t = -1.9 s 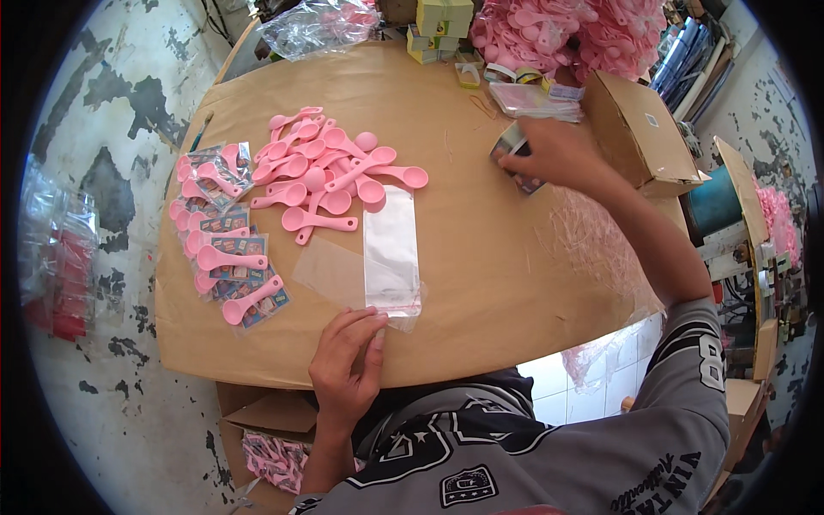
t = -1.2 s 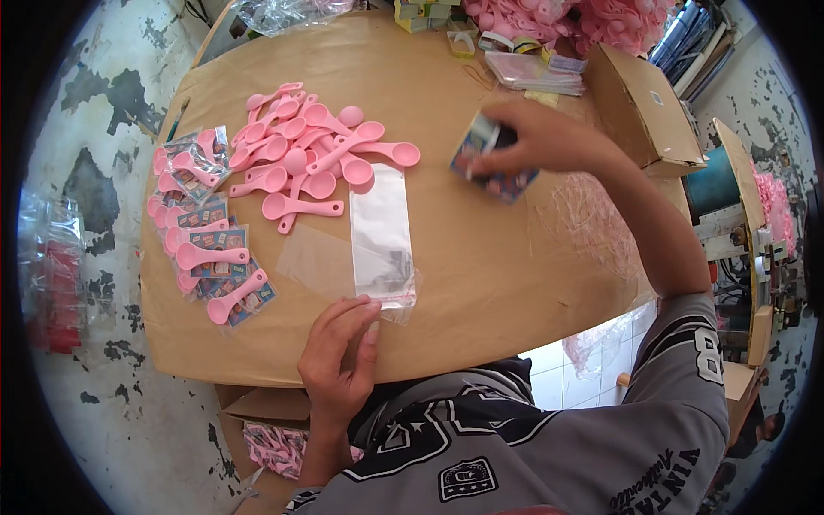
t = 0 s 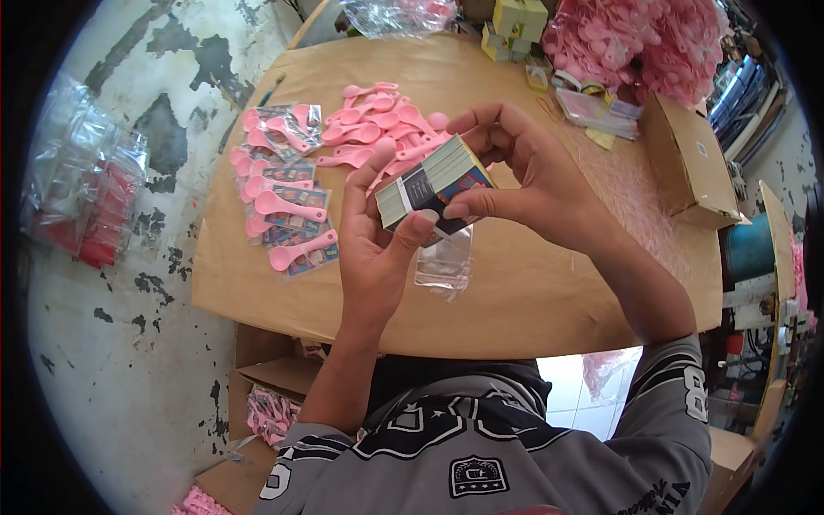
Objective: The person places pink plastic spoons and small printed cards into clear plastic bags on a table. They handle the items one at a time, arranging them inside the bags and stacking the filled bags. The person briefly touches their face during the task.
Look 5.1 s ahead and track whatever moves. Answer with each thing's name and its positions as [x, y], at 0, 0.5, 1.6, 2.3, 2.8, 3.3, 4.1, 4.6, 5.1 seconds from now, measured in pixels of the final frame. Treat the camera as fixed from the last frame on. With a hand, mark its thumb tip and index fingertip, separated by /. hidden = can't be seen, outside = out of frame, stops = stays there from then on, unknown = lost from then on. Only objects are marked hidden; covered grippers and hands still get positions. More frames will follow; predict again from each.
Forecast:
stack of printed cards: [434, 191] [411, 121] [465, 188] [471, 208] [432, 191] [503, 202] [479, 258] [465, 265] [471, 247]
black paper band: [424, 197] [405, 123] [456, 189] [462, 210] [418, 218] [493, 223] [477, 259] [440, 261] [451, 245]
left hand: [424, 206]/[393, 155] [421, 146]/[398, 115] [462, 219]/[438, 178] [469, 239]/[443, 191] [392, 218]/[401, 182] [427, 240]/[434, 183] [415, 209]/[456, 221] [394, 191]/[445, 220] [399, 170]/[458, 187]
right hand: [454, 216]/[450, 148] [440, 138]/[439, 79] [506, 216]/[495, 135] [558, 230]/[540, 142] [471, 278]/[464, 237] [517, 240]/[513, 207] [488, 280]/[499, 232] [497, 255]/[496, 208] [488, 261]/[495, 233]

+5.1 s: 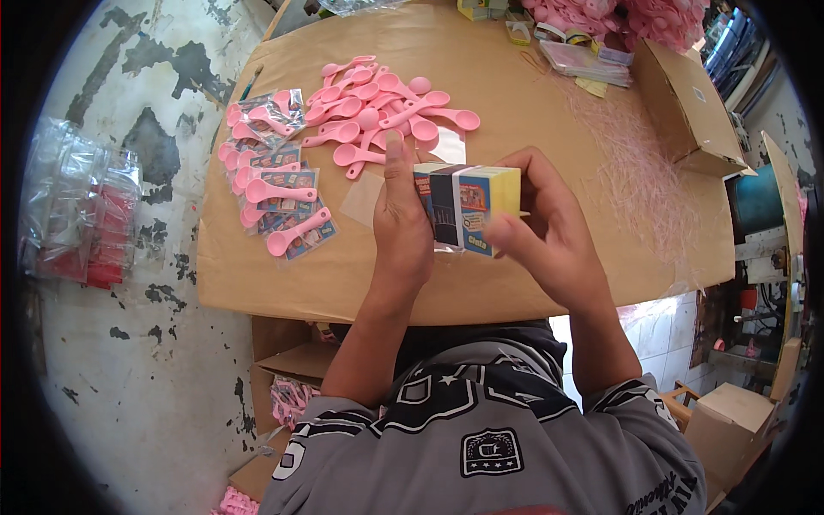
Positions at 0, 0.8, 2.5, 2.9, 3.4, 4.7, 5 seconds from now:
stack of printed cards: [466, 206] [469, 208] [436, 161] [491, 173] [494, 158] [478, 204] [498, 210]
black paper band: [444, 206] [428, 214] [484, 195] [529, 194] [496, 241] hidden [577, 57]
left hand: [382, 136]/[448, 147] [415, 162]/[463, 164] [439, 192]/[397, 155] [488, 210]/[455, 163] [489, 183]/[457, 149] [447, 202]/[450, 186] [493, 221]/[472, 193]
right hand: [482, 217]/[490, 189] [507, 180]/[488, 177] [474, 338]/[501, 222] [571, 227]/[598, 155] [509, 267]/[552, 193] [566, 171]/[543, 139] [524, 225]/[518, 182]

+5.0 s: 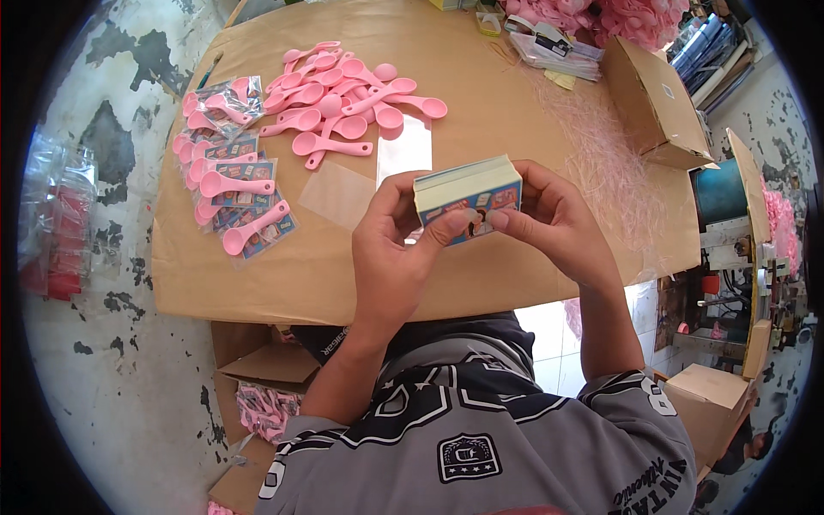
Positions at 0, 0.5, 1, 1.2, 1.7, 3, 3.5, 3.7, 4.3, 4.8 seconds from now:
stack of printed cards: [467, 200] [506, 222] [506, 230] [506, 230] [507, 222] [504, 196] stops
left hand: [464, 210]/[440, 182] [490, 247]/[481, 202] [477, 255]/[470, 197] [472, 256]/[466, 201] [466, 249]/[469, 200] [286, 473]/[542, 479] [324, 506]/[544, 511] [326, 495]/[547, 504] [335, 486]/[536, 495] [323, 472]/[513, 496]
right hand: [496, 215]/[487, 171] [531, 244]/[529, 198] [518, 253]/[519, 207] [517, 253]/[521, 202] [530, 244]/[530, 203] [514, 183]/[527, 203] stops

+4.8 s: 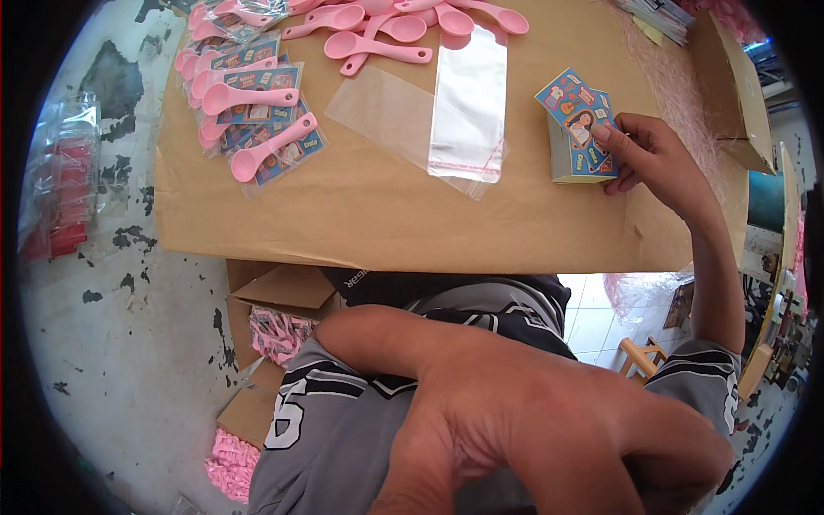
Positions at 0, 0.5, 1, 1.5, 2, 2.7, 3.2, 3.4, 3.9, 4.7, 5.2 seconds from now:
single blue printed card: [575, 109] [572, 110] [572, 115] [581, 118] [591, 109] [591, 109] [591, 109] [584, 108] [588, 110] [535, 126] [480, 139]
clear plastic bag: [406, 129] [406, 129] [406, 129] [406, 129] [406, 129] [436, 183] [454, 185] [442, 159] [438, 117] [445, 104] [484, 130]
left hand: outside [328, 506]/outside outside [439, 461]/[501, 409] [531, 410]/[508, 377] [411, 210]/[481, 196] [439, 173]/[464, 148] [447, 144]/[455, 127] [445, 95]/[454, 80] [487, 103]/[487, 81] [473, 92]/[436, 19]
right hand: [595, 126]/[602, 157] [596, 128]/[602, 158] [594, 134]/[598, 158] [620, 151]/[632, 162] [606, 221]/[599, 194] [509, 220]/[514, 206] [608, 135]/[629, 116] [596, 126]/[610, 131] [618, 140]/[605, 128] [578, 144]/[576, 130] [522, 151]/[515, 142]

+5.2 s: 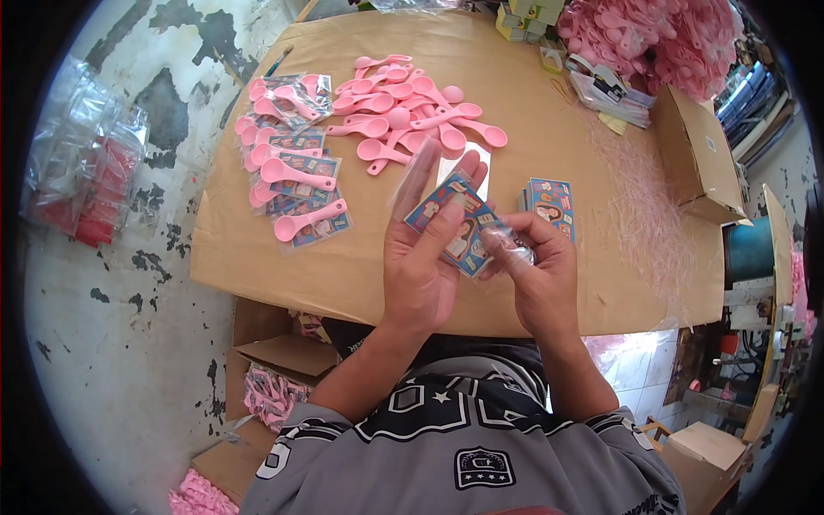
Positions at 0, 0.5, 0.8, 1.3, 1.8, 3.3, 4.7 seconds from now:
single blue printed card: [457, 225] [435, 221] [399, 221] [362, 227] [320, 206] [428, 218] [462, 265]
clear plastic bag: [463, 221] [458, 239] [412, 228] [381, 233] [352, 206] [448, 227] [462, 243]
pink plastic spoon: [447, 117] [447, 117] [447, 117] [471, 129] [499, 146] [421, 205] [466, 231]
left hand: [454, 195]/[436, 143] [434, 197]/[444, 147] [389, 186]/[413, 166] [321, 198]/[350, 175] [271, 193]/[295, 165] [382, 185]/[426, 154] [475, 233]/[471, 194]
right hand: [490, 236]/[487, 231] [470, 249]/[488, 248] [467, 262]/[457, 246] [433, 127]/[410, 113] [543, 129]/[548, 123] [471, 250]/[492, 224] [504, 229]/[530, 178]

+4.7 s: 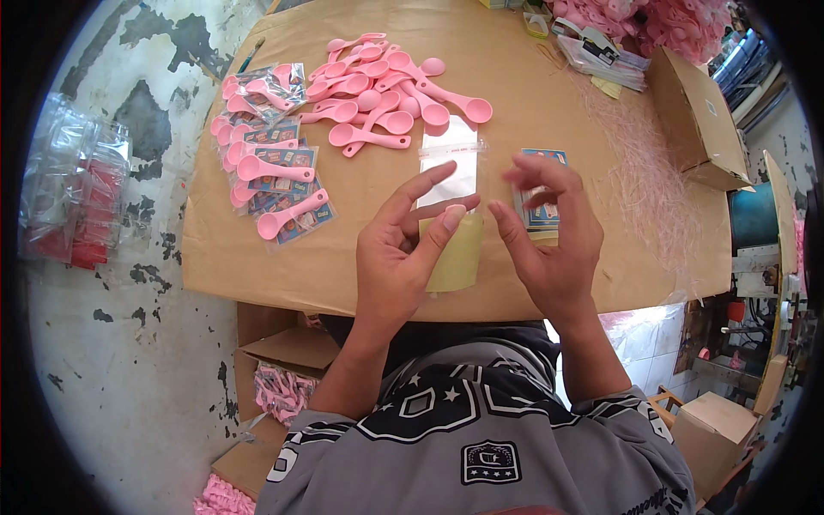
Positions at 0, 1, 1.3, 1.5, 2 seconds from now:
single blue printed card: [451, 251] [456, 245] [462, 247] [472, 249] [476, 254]
clear plastic bag: [451, 225] [456, 235] [462, 242] [472, 247] [475, 252]
pink plastic spoon: [455, 212] [455, 207] [462, 213] [470, 216] [475, 220]
left hand: [463, 214]/[457, 171] [449, 214]/[452, 187] [449, 222]/[453, 196] [438, 221]/[444, 194] [427, 233]/[437, 227]
right hand: [496, 206]/[520, 149] [602, 181]/[601, 172] [489, 214]/[481, 202] [493, 211]/[485, 196] [513, 224]/[500, 226]

